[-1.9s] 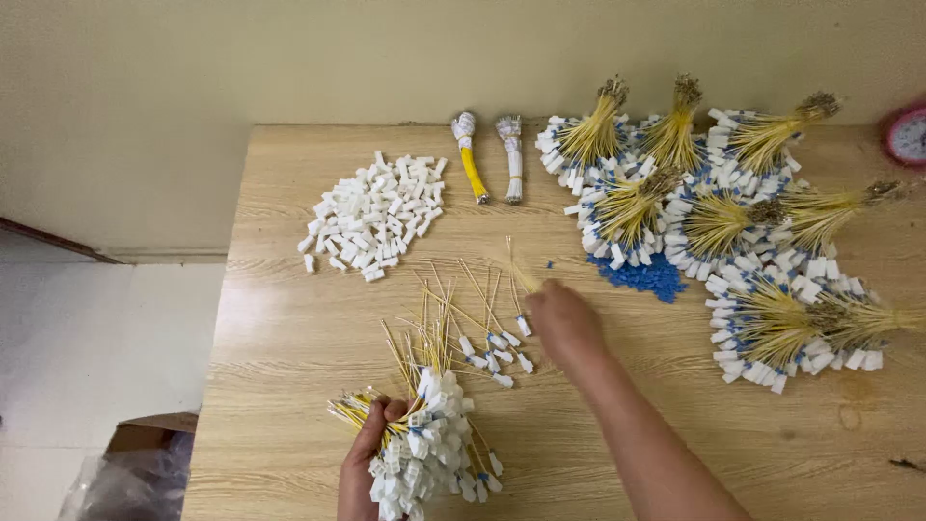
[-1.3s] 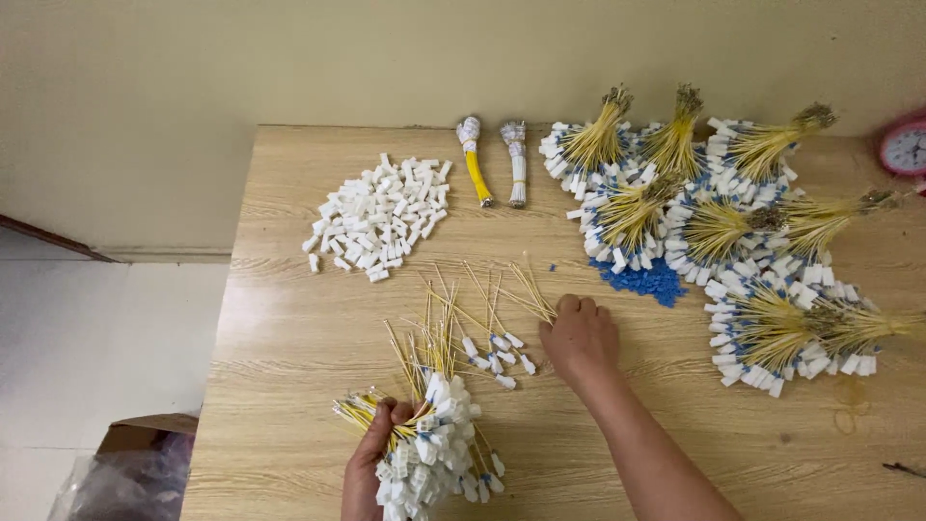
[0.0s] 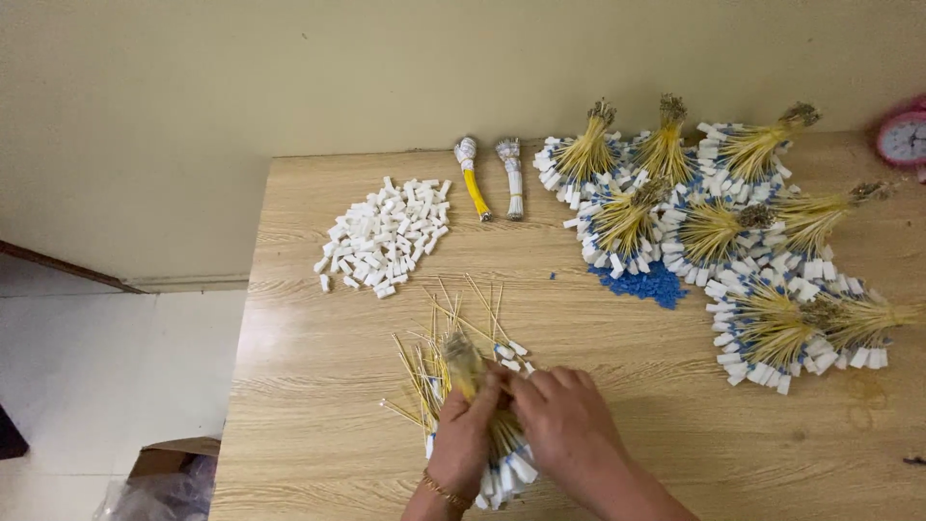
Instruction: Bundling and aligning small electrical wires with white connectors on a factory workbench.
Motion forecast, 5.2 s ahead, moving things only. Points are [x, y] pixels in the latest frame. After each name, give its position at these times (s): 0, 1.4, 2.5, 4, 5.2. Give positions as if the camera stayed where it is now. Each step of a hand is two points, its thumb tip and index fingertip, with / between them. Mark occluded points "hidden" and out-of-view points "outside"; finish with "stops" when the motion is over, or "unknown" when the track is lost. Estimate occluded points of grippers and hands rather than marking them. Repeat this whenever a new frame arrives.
large bundle of yellow wires with white connectors: [485, 420] [400, 469] stops
small bunch of yellow connector wires: [495, 336] [511, 317] [526, 329] [531, 330] [537, 344]
left hand: [494, 378]/[508, 381] [380, 436]/[389, 429] stops
right hand: [516, 415]/[514, 390] [502, 333]/[512, 330] [537, 364]/[546, 355] [533, 366]/[544, 355] [554, 337]/[563, 341]

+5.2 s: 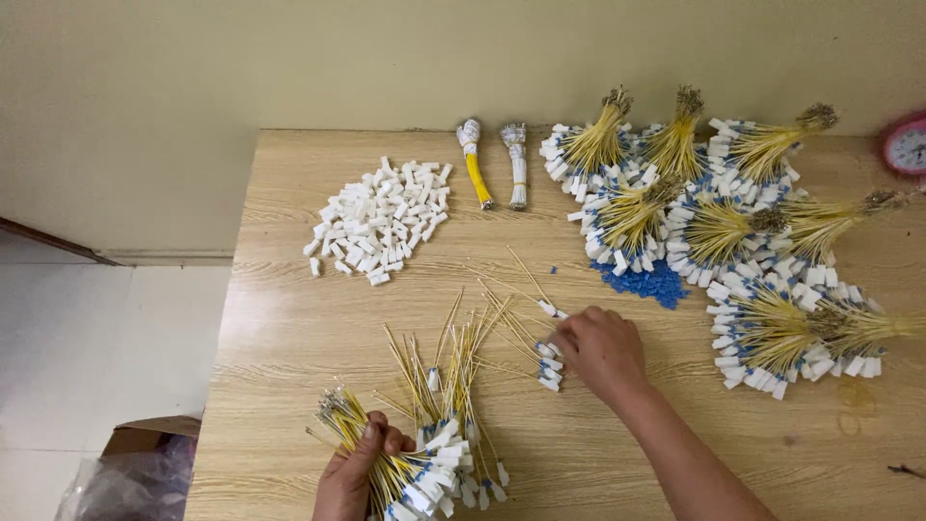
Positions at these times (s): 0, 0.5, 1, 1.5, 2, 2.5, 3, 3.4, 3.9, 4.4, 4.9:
large bundle of yellow wires with white connectors: [391, 463] [386, 467] [391, 466] [391, 468] [447, 468] [484, 403] [490, 427] [489, 444] [488, 448] [496, 441] [493, 429]
small bunch of yellow connector wires: [535, 340] [533, 337] [537, 341] [538, 346] [522, 340] [562, 318] [592, 322] [589, 331] [591, 331] [576, 362] [510, 383]
left hand: [373, 429]/[383, 421] [372, 430]/[380, 427] [375, 429]/[384, 423] [371, 433]/[382, 425] [438, 415]/[450, 420] [476, 369]/[498, 365] [487, 388]/[514, 387] [484, 405]/[492, 412] [484, 413]/[490, 413] [505, 398]/[506, 418] [506, 393]/[514, 368]
right hand: [552, 334]/[561, 338] [541, 310]/[550, 311] [567, 327]/[573, 333] [563, 331]/[568, 331] [520, 358]/[525, 335] [582, 329]/[578, 320] [588, 315]/[576, 316] [630, 289]/[573, 306] [589, 326]/[569, 326] [563, 329]/[550, 334] [509, 402]/[506, 326]

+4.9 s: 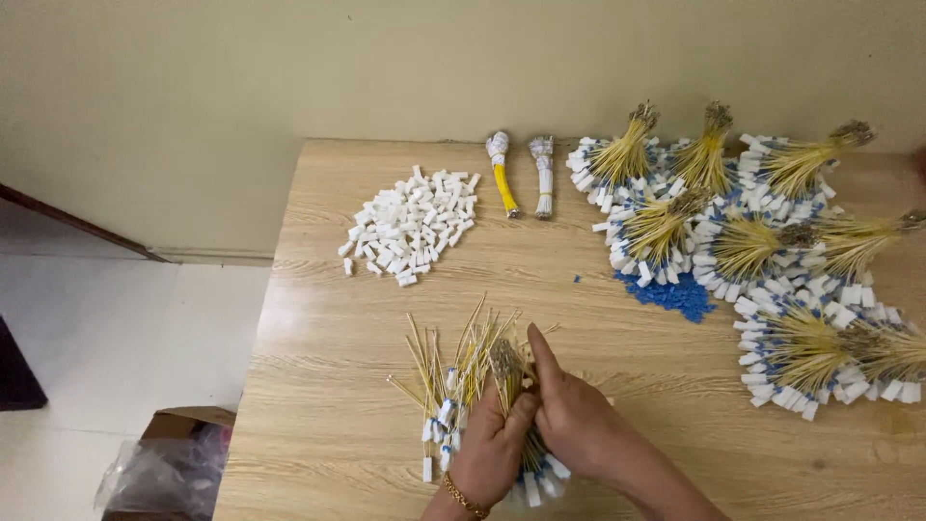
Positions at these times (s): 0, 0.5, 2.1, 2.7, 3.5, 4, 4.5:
large bundle of yellow wires with white connectors: [518, 427] [469, 476] [424, 457] [440, 456] [438, 463] [439, 470] [479, 469]
small bunch of yellow connector wires: hidden hidden hidden [586, 367] [600, 355] [565, 337] [577, 348]
left hand: [532, 391]/[540, 368] [456, 427]/[471, 416] [401, 415]/[411, 426] [414, 417]/[424, 429] [415, 424]/[424, 442] [415, 430]/[426, 445] [463, 416]/[479, 434]
right hand: [534, 402]/[533, 328] [508, 431]/[517, 360] unknown

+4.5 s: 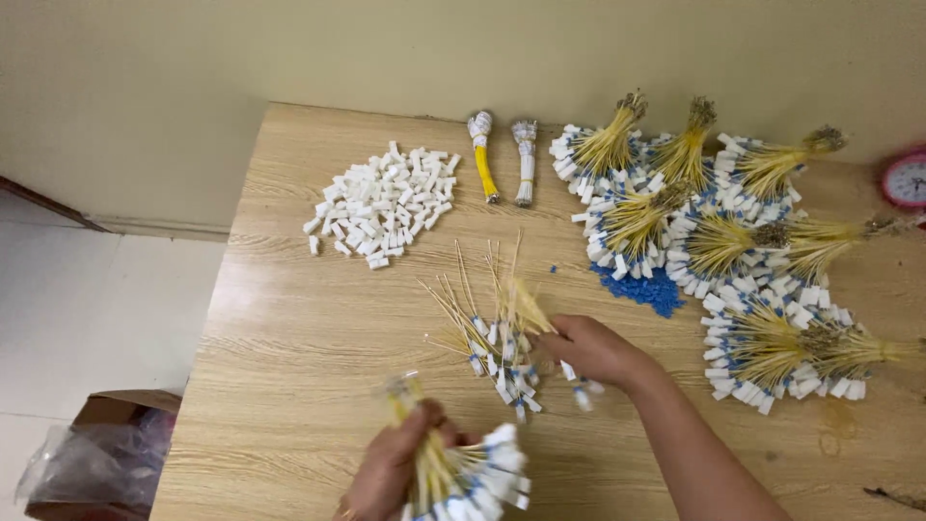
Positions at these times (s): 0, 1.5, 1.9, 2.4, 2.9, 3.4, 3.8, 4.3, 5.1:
large bundle of yellow wires with white connectors: [446, 463] [469, 461] [470, 462] [467, 457] [492, 424] [486, 420] [408, 469] stops
small bunch of yellow connector wires: [550, 340] [604, 312] [605, 321] [605, 317] [575, 339] [502, 370] hidden hidden hidden
left hand: [430, 408]/[447, 427] [458, 420]/[482, 427] [460, 417]/[478, 437] [458, 415]/[483, 447] [500, 394]/[500, 407] [503, 396]/[505, 376] [420, 441]/[427, 427] [378, 434]/[388, 429] [382, 422]/[389, 424]
right hand: [540, 340]/[556, 351] [605, 304]/[599, 294] [609, 309]/[604, 306] [604, 308]/[598, 302] [557, 311]/[553, 307] [504, 399]/[476, 326] [438, 437]/[433, 379] [509, 285]/[517, 300] [530, 317]/[535, 325]

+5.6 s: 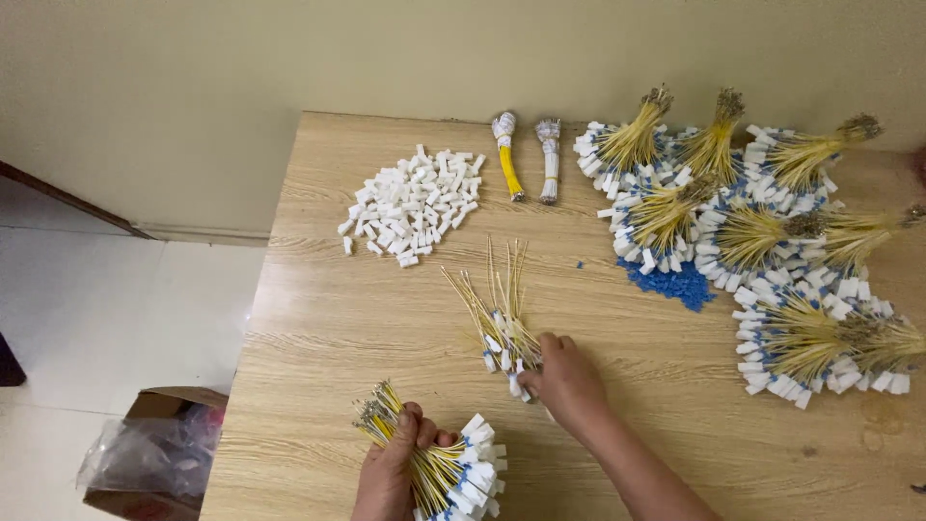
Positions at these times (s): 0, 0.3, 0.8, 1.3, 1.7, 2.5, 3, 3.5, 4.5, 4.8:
large bundle of yellow wires with white connectors: [431, 460] [436, 464] [429, 470] [432, 463] [433, 455] [429, 458] [482, 384] [459, 404] [400, 440] [403, 456]
small bunch of yellow connector wires: [532, 362] [538, 352] [554, 345] [615, 295] [627, 277] [615, 286] [543, 335] [489, 363] hidden hidden
left hand: [408, 414]/[415, 417] [413, 419]/[421, 422] [409, 422]/[415, 428] [406, 426]/[413, 433] [409, 418]/[416, 424] [408, 419]/[415, 426] [511, 374]/[513, 362] [492, 380]/[492, 349] [376, 406]/[392, 414] [375, 420]/[387, 420]
right hand: [517, 377]/[539, 350] [535, 367]/[532, 341] [545, 316]/[551, 332] [617, 281]/[600, 271] [635, 263]/[614, 262] [623, 271]/[605, 271] [541, 313]/[522, 322] [480, 359]/[465, 327] [488, 376]/[528, 335] [534, 359]/[542, 341]

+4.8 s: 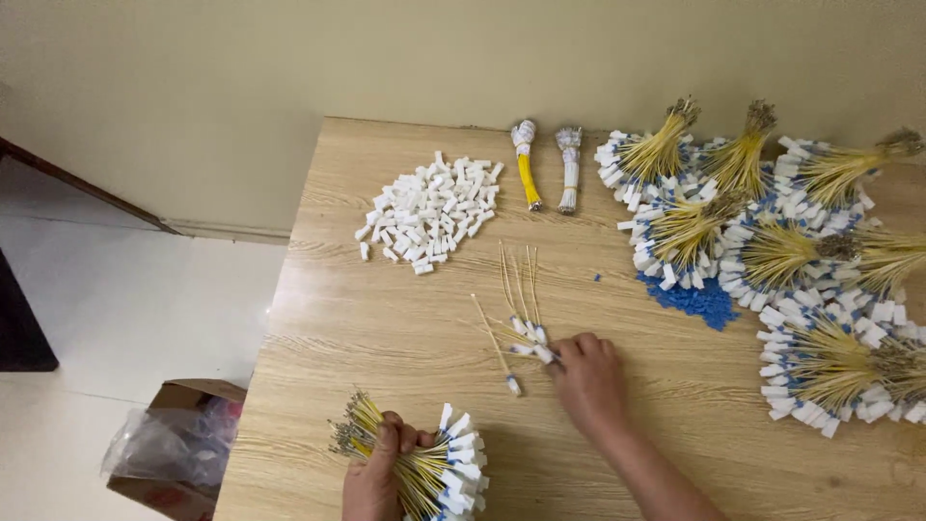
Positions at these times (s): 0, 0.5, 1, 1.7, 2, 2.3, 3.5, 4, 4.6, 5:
large bundle of yellow wires with white connectors: [414, 460] [425, 458] [420, 466] [422, 467] [429, 466] [425, 464] [439, 462] [444, 459] [509, 443] [502, 415]
small bunch of yellow connector wires: [547, 355] [558, 341] [585, 353] [574, 351] [582, 366] [594, 367] [626, 324] [624, 332] [602, 342] [537, 371]
left hand: [387, 423]/[399, 424] [401, 419]/[411, 422] [396, 427]/[405, 428] [401, 427]/[409, 431] [408, 424]/[417, 434] [405, 425]/[413, 432] [423, 420]/[431, 427] [432, 416]/[441, 423] [516, 403]/[514, 424] [532, 397]/[536, 375]
right hand: [548, 367]/[557, 349] [565, 355]/[568, 342] [543, 376]/[548, 371] [568, 366]/[577, 330] [591, 365]/[585, 361] [586, 357]/[579, 359] [625, 304]/[615, 299] [634, 308]/[621, 310] [598, 317]/[591, 317] [551, 347]/[533, 336]

